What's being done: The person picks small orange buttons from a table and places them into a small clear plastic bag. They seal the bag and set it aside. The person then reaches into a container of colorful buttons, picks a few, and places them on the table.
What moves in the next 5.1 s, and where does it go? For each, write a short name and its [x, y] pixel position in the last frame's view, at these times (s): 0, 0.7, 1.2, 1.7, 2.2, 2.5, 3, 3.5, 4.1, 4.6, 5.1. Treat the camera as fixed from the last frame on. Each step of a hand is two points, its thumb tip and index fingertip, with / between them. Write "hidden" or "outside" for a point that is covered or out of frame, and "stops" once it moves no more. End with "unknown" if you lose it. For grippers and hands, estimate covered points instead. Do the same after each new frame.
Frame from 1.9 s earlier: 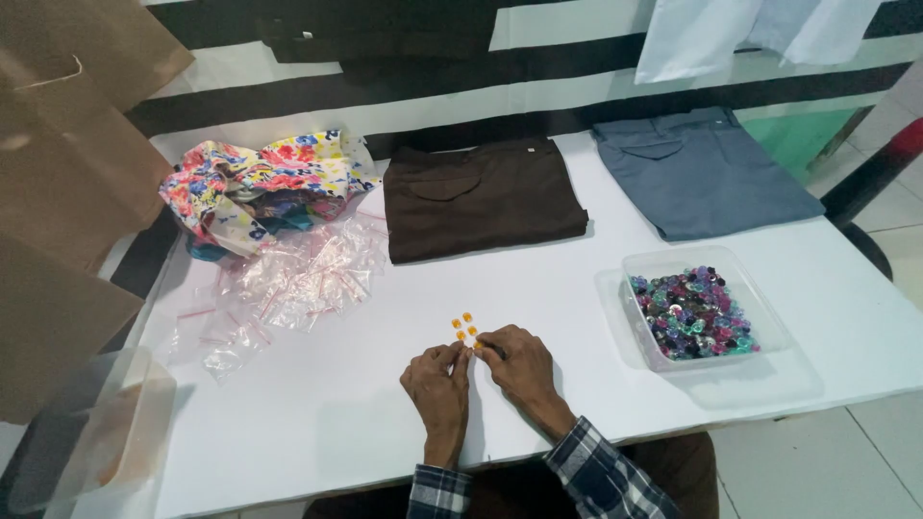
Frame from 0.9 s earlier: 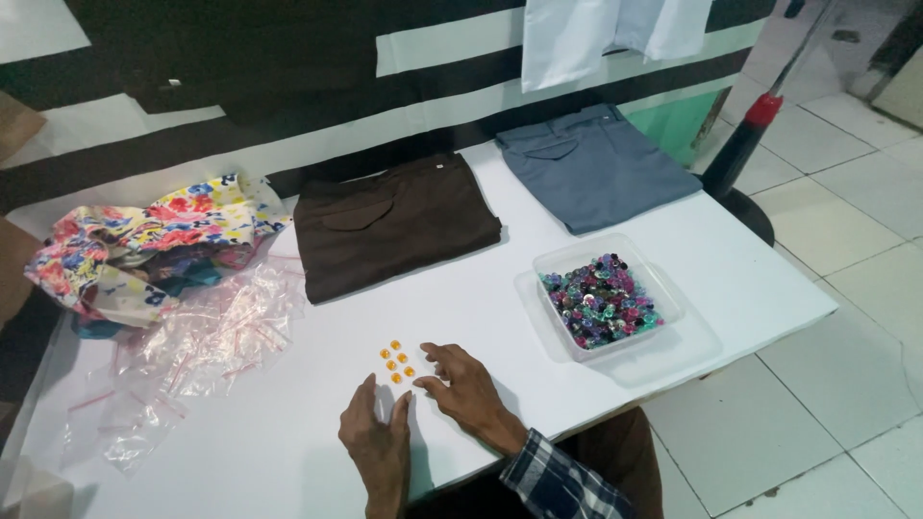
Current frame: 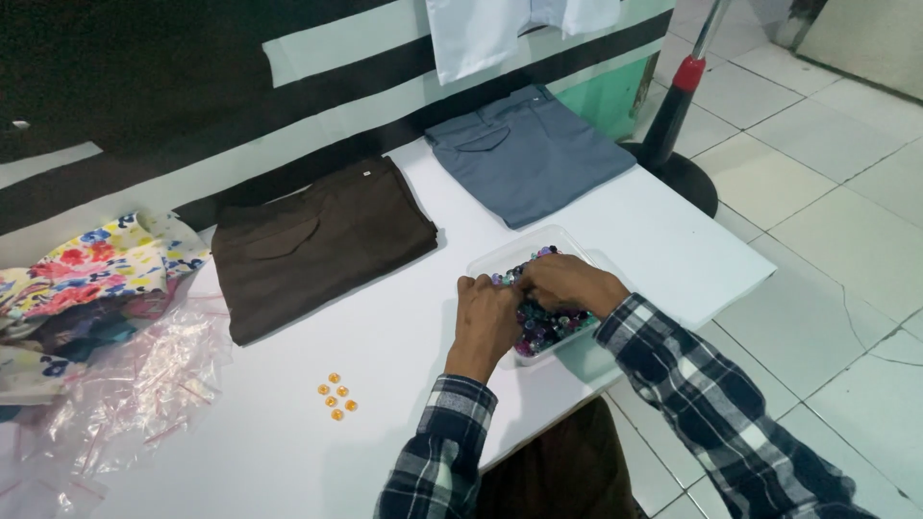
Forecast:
left hand: [505, 313]/[513, 307] [507, 316]/[516, 311] [506, 315]/[519, 305] [507, 309]/[521, 298] [531, 297]/[526, 273] [529, 299]/[528, 283] [521, 292]/[525, 283] [521, 294]/[524, 285] [510, 283]/[513, 274] [511, 287]/[512, 277] [515, 290]/[513, 280]
right hand: [531, 301]/[526, 287] [549, 279]/[545, 266] [552, 262]/[538, 254] [570, 294]/[567, 291] [542, 289]/[528, 268] [533, 292]/[526, 284] [568, 306]/[559, 308] [569, 290]/[562, 293] [543, 290]/[538, 290] [538, 286]/[527, 283] [535, 288]/[521, 273]

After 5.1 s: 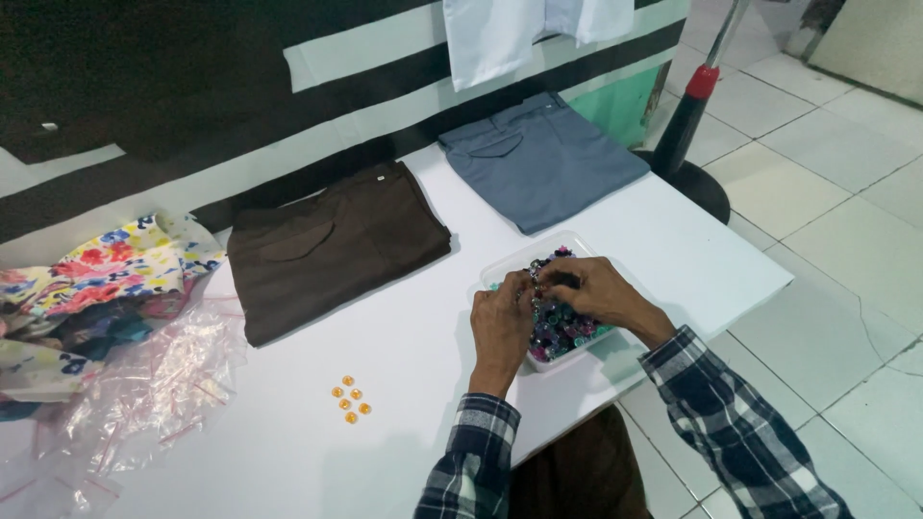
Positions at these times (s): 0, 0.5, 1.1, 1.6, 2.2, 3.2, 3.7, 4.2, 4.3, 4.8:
left hand: [529, 295]/[527, 284] [534, 296]/[530, 285] [540, 295]/[537, 282] [546, 295]/[540, 284] [538, 292]/[535, 282] [360, 434]/[350, 435] [365, 442]/[349, 436] [356, 443]/[348, 437] [356, 444]/[349, 436] [330, 469]/[321, 456]
right hand: [550, 292]/[535, 277] [546, 288]/[534, 277] [549, 292]/[532, 274] [551, 297]/[541, 279] [541, 295]/[535, 276] [367, 433]/[367, 418] [371, 432]/[370, 416] [370, 431]/[372, 416] [373, 430]/[372, 414] [362, 435]/[365, 403]

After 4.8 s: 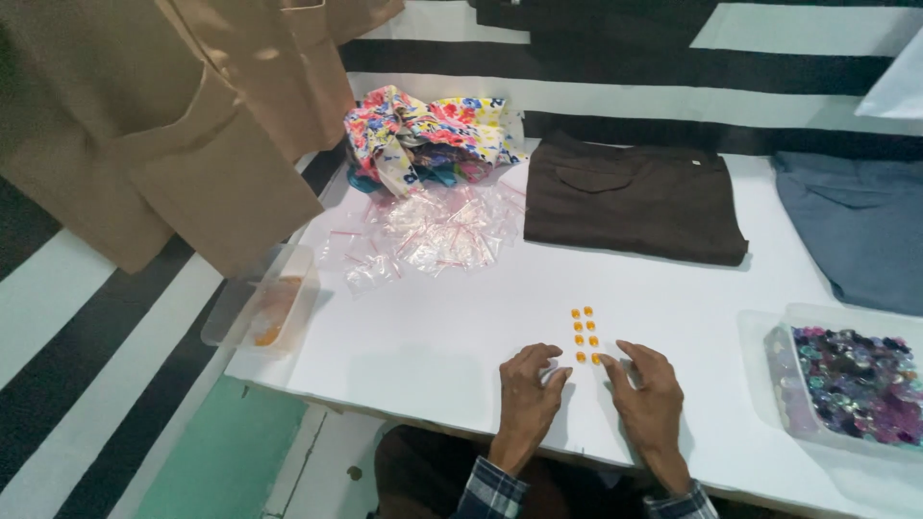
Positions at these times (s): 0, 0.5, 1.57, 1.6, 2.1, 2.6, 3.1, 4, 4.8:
small clear plastic bag: hidden hidden [455, 195] [455, 195] [479, 220] [544, 257] [580, 260] [575, 276] [577, 290]
left hand: [569, 370]/[565, 355] [449, 266]/[450, 255] [443, 243]/[433, 230] [442, 237]/[430, 223] [467, 220]/[470, 218] [522, 262]/[525, 258] [556, 261]/[561, 255] [576, 272]/[577, 268] [591, 297]/[578, 286]
right hand: [603, 364]/[617, 342] [488, 264]/[488, 256] [463, 188]/[457, 183] [463, 185]/[458, 181] [489, 211]/[483, 208] [561, 261]/[557, 251] [601, 263]/[599, 263] [568, 282]/[563, 277] [578, 290]/[571, 299]

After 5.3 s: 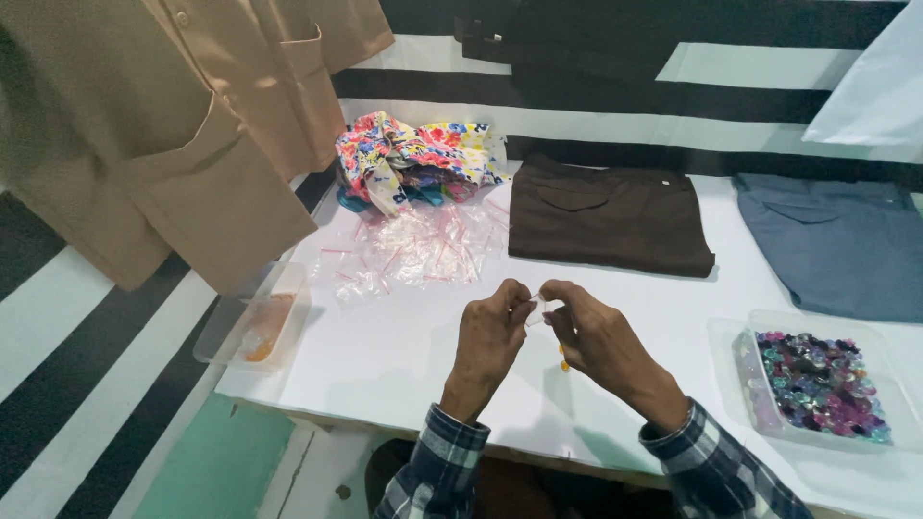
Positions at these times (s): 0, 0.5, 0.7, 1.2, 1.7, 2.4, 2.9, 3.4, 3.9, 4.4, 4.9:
small clear plastic bag: [538, 311] [543, 334] [543, 334] [547, 332] [542, 327] [541, 325] [519, 320] [525, 325] [538, 323] [544, 335] [543, 338]
orange button: [582, 372] [582, 372] [582, 372] [582, 372] [582, 372] [582, 372] [582, 372] [579, 367] [565, 325] [542, 312] hidden
left hand: [528, 304]/[526, 301] [531, 326]/[534, 321] [524, 322]/[532, 319] [535, 319]/[533, 304] [519, 319]/[528, 307] [522, 314]/[527, 302] [501, 315]/[509, 306] [506, 317]/[516, 311] [518, 313]/[527, 309] stops
right hand: [557, 320]/[546, 298] [562, 326]/[551, 323] [561, 331]/[550, 329] [562, 337]/[555, 334] [558, 330]/[551, 328] [558, 335]/[539, 325] [588, 368]/[582, 353] [585, 372]/[579, 364] [574, 331]/[562, 316] [559, 322]/[546, 311] [552, 319]/[543, 311]

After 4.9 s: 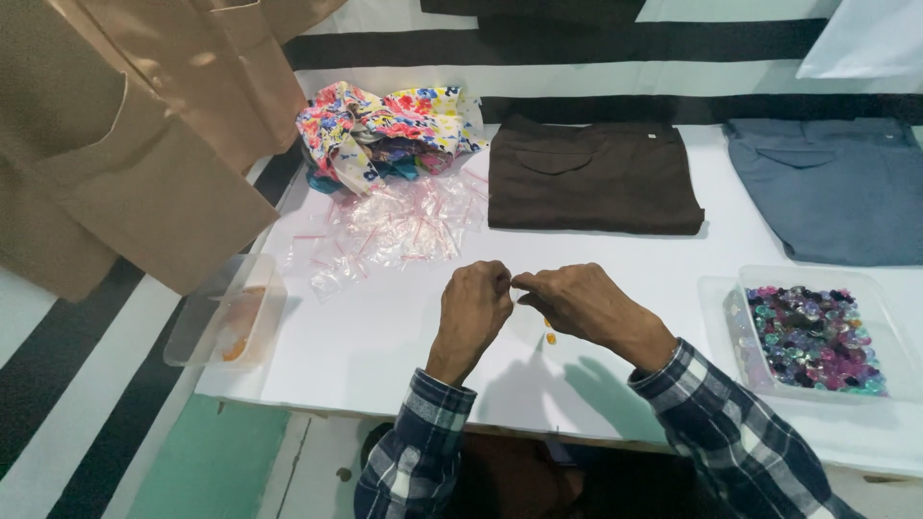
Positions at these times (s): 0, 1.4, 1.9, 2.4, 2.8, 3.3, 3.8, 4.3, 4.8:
orange button: hidden [512, 320] [520, 327] [529, 334] [535, 332] [527, 337] [519, 331] [523, 320] hidden
orange button: [551, 339] [552, 339] [535, 322] [514, 302] [516, 307] [529, 330] [522, 324] [523, 313] hidden
orange button: [561, 325] [561, 325] [561, 325] [561, 325] [561, 325] [561, 325] [561, 325] [563, 317] [516, 291]
right hand: [530, 295]/[520, 287] [559, 347]/[551, 342] [515, 299]/[506, 292] [525, 304]/[514, 302] [525, 305]/[524, 303] [536, 307]/[529, 307] [562, 314]/[555, 303] [563, 314]/[558, 305] [527, 295]/[515, 285]

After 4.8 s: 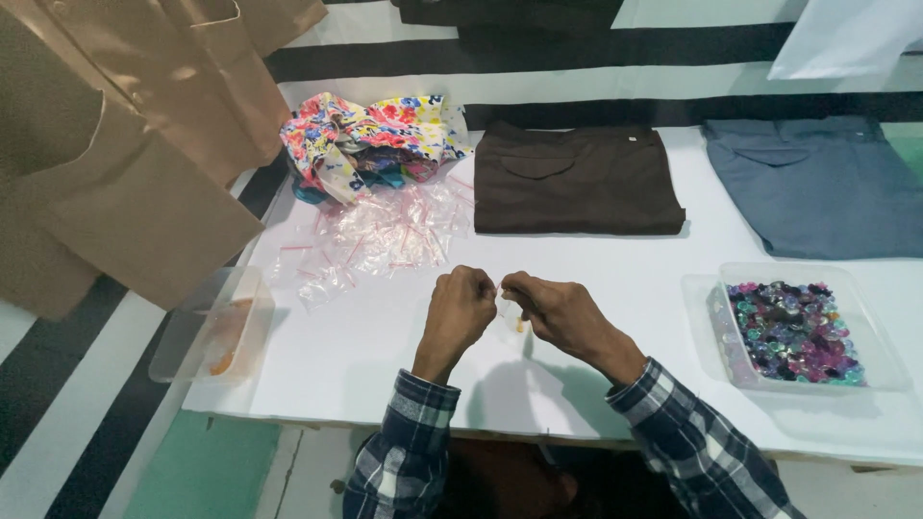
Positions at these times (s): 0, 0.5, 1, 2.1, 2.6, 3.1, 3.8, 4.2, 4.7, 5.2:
small clear plastic bag: [512, 313] [506, 319] [490, 319] [507, 321] [492, 317] [510, 318] [510, 321] [519, 319] [489, 309] [493, 317]
orange button: [537, 325] [537, 325] [537, 325] [496, 300] hidden hidden hidden hidden hidden hidden
orange button: hidden hidden hidden hidden [545, 311] [521, 295] hidden hidden hidden hidden
left hand: [486, 292]/[489, 297] [482, 291]/[487, 296] [463, 296]/[466, 295] [482, 295]/[487, 301] [464, 298]/[471, 303] [484, 301]/[487, 303] [496, 300]/[489, 298] [490, 294]/[492, 296] [467, 291]/[472, 291] [475, 297]/[478, 298]
right hand: [513, 297]/[501, 287] [511, 299]/[501, 293] [539, 320]/[529, 312] [505, 304]/[495, 296] [550, 314]/[542, 300] [525, 296]/[521, 286] [518, 313]/[508, 313] [527, 307]/[525, 307] [558, 286]/[547, 275] [543, 295]/[540, 285]

